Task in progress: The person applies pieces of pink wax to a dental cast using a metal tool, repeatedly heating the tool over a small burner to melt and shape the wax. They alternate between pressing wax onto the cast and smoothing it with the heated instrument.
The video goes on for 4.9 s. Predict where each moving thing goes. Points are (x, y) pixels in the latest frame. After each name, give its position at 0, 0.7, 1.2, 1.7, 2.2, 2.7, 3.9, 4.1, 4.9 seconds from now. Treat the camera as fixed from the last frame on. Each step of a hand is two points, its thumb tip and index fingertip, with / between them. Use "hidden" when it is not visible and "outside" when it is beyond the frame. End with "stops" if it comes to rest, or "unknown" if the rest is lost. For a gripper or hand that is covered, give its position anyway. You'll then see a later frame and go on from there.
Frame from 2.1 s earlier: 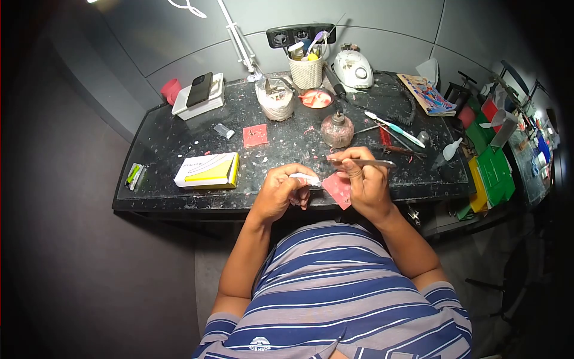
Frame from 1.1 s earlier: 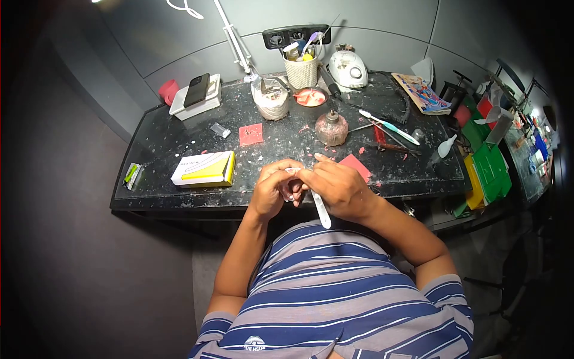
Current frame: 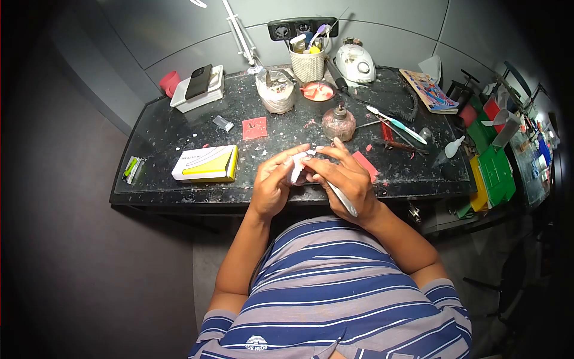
white dental cast with pink wax: (299, 166) (296, 169) (289, 175) (289, 177) (288, 176) (294, 173) (292, 171) (291, 167) (291, 172)
flat steel scalpel: (337, 191) (338, 190) (341, 188) (338, 183) (337, 184) (371, 156) (352, 181) (363, 174) (341, 173)
left hand: (291, 160)/(305, 145) (296, 163)/(309, 156) (288, 162)/(303, 158) (287, 163)/(303, 159) (284, 161)/(301, 157) (291, 164)/(305, 159) (290, 163)/(302, 157) (285, 160)/(290, 149) (284, 164)/(297, 146)
right hand: (318, 177)/(310, 162) (320, 176)/(311, 161) (319, 175)/(311, 161) (317, 176)/(313, 166) (316, 177)/(314, 167) (341, 158)/(340, 153) (324, 173)/(323, 166) (335, 164)/(333, 159) (313, 173)/(313, 168)

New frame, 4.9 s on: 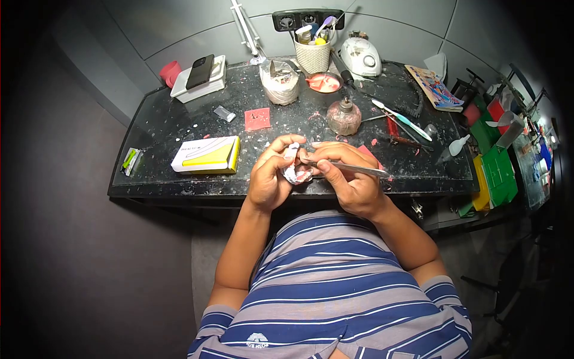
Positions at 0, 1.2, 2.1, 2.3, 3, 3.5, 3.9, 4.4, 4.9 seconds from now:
white dental cast with pink wax: (295, 165) (293, 171) (295, 177) (295, 177) (296, 177) (300, 170) (301, 170) (292, 99) (290, 105)
flat steel scalpel: (348, 167) (320, 184) (321, 190) (321, 188) (318, 194) (357, 161) stops
wooden-handled wax knife: (405, 141) (405, 141) (405, 141) (405, 141) (405, 141) (405, 141) (405, 140) (387, 68) (389, 81)
left hand: (289, 156)/(302, 138) (288, 152)/(305, 144) (299, 156)/(310, 155) (298, 157)/(309, 156) (298, 159)/(307, 155) (294, 158)/(302, 154) (293, 156)/(301, 152) (283, 88)/(293, 88) (282, 94)/(291, 86)
right hand: (320, 166)/(319, 161) (314, 167)/(313, 156) (318, 175)/(309, 162) (318, 172)/(310, 158) (318, 176)/(307, 164) (363, 166)/(368, 149) (405, 143)/(406, 134) (391, 64)/(388, 62) (390, 76)/(387, 74)

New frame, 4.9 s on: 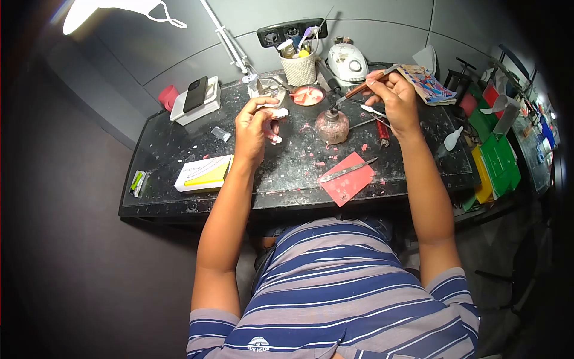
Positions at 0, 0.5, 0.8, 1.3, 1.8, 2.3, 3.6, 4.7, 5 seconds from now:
white dental cast with pink wax: (276, 121) (279, 127) (280, 131) (281, 133) (282, 134) (283, 135) (289, 136) (297, 144) (297, 143)
wooden-handled wax knife: (364, 86) (362, 87) (362, 86) (360, 87) (360, 86) (360, 78) (366, 95) (334, 113) (360, 86)
left hand: (268, 111)/(275, 103) (274, 116)/(283, 106) (277, 119)/(286, 111) (281, 122)/(289, 113) (282, 122)/(290, 114) (283, 123)/(291, 114) (288, 125)/(295, 114) (294, 132)/(304, 122) (295, 132)/(304, 123)
right hand: (370, 79)/(367, 77) (372, 79)/(369, 78) (372, 80)/(369, 77) (372, 80)/(369, 78) (372, 79)/(369, 78) (371, 76)/(368, 73) (380, 94)/(378, 89) (346, 112)/(343, 105) (373, 86)/(372, 82)

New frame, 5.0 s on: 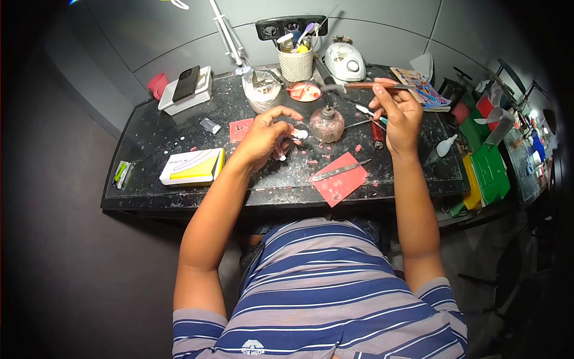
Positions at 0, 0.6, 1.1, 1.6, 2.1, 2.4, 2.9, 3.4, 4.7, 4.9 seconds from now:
wooden-handled wax knife: (366, 86) (371, 93) (353, 104) (336, 113) (334, 113) (346, 106) (368, 97) (369, 97) (343, 111) (344, 112)
left hand: (289, 128)/(299, 119) (288, 126)/(297, 117) (289, 129)/(298, 120) (290, 130)/(299, 122) (290, 130)/(299, 123) (290, 132)/(300, 124) (288, 129)/(299, 126) (282, 122)/(297, 125) (299, 141)/(307, 122) (299, 141)/(308, 123)
right hand: (375, 87)/(374, 83) (383, 92)/(381, 88) (363, 102)/(361, 97) (344, 111)/(341, 105) (342, 111)/(339, 106) (354, 104)/(351, 101) (381, 95)/(380, 95) (381, 95)/(380, 95) (351, 111)/(348, 103) (351, 112)/(348, 104)

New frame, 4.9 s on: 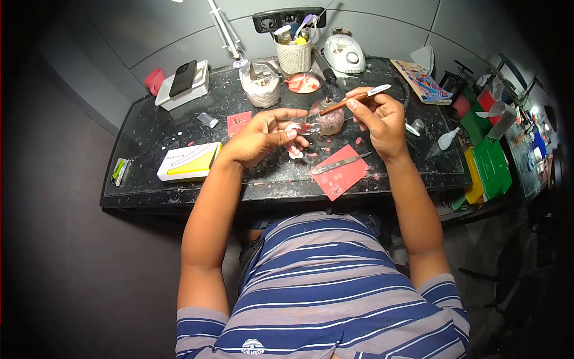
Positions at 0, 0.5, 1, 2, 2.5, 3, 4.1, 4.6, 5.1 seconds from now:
left hand: (298, 134)/(306, 115) (298, 134)/(306, 115) (296, 136)/(306, 116) (299, 145)/(304, 112) (299, 144)/(305, 118) (298, 142)/(306, 118) (299, 153)/(313, 115) (299, 150)/(310, 113) (298, 142)/(307, 112)

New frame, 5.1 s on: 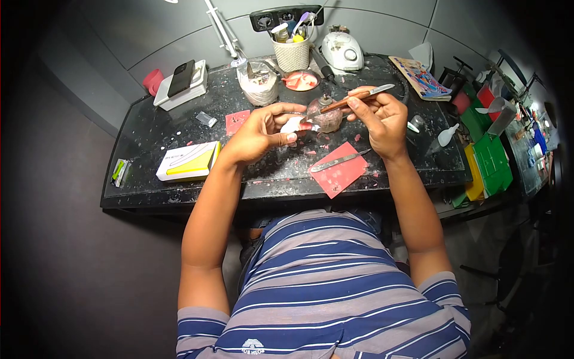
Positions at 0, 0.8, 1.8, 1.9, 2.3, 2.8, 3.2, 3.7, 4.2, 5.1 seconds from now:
wooden-handled wax knife: (345, 102) (344, 104) (348, 99) (347, 101) (345, 101) (345, 102) (362, 90) (369, 87) (366, 87) (338, 103)
left hand: (296, 140)/(304, 109) (297, 137)/(303, 109) (297, 137)/(303, 108) (298, 138)/(303, 109) (299, 142)/(304, 111) (300, 144)/(303, 111) (298, 143)/(300, 110) (298, 147)/(298, 114) (304, 145)/(301, 116) (305, 147)/(302, 122)
right hand: (353, 101)/(350, 94) (351, 104)/(348, 95) (357, 98)/(353, 89) (355, 101)/(350, 92) (352, 102)/(348, 94) (350, 104)/(348, 97) (372, 89)/(370, 85) (380, 85)/(379, 83) (376, 86)/(375, 82) (347, 103)/(342, 96)

